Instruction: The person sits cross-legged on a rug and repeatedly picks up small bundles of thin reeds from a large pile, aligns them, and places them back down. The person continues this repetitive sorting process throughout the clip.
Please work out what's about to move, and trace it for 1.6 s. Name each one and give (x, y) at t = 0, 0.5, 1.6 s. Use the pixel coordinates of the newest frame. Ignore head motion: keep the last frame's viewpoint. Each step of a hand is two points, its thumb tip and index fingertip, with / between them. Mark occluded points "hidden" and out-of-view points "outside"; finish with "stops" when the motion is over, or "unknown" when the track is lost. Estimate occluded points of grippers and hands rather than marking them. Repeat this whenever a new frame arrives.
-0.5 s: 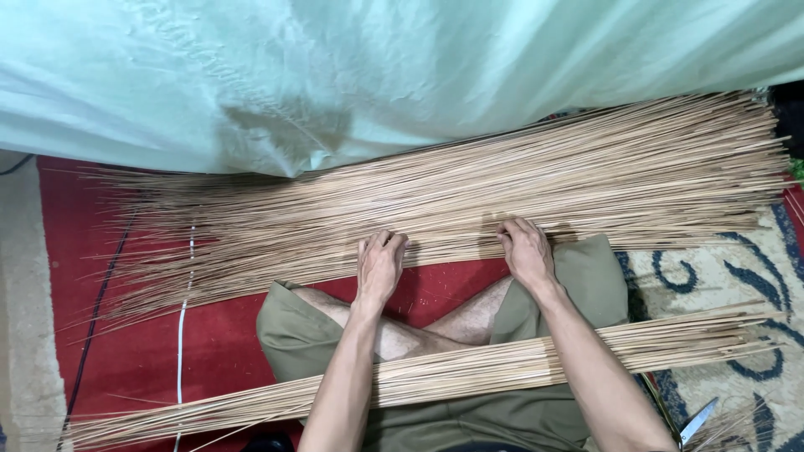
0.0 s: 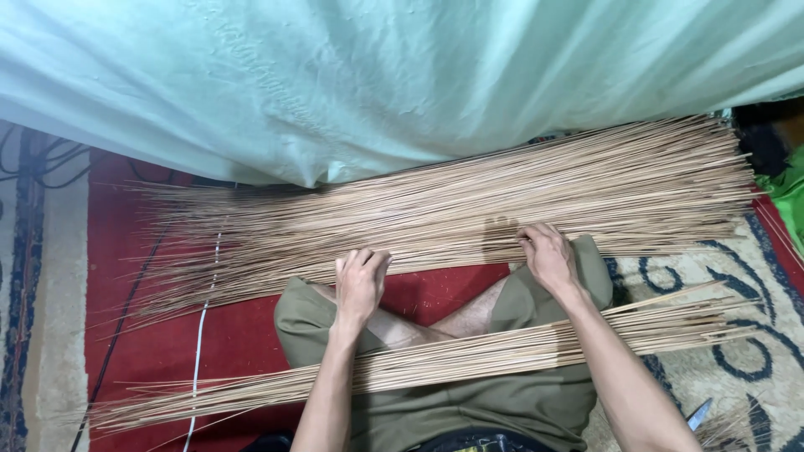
single thin reed: (446, 249) (440, 310) hidden
left hand: (390, 260)/(391, 260) (332, 335)/(331, 328) (338, 342)/(334, 361)
right hand: (522, 243)/(519, 238) (530, 301)/(529, 294) (521, 337)/(520, 331)

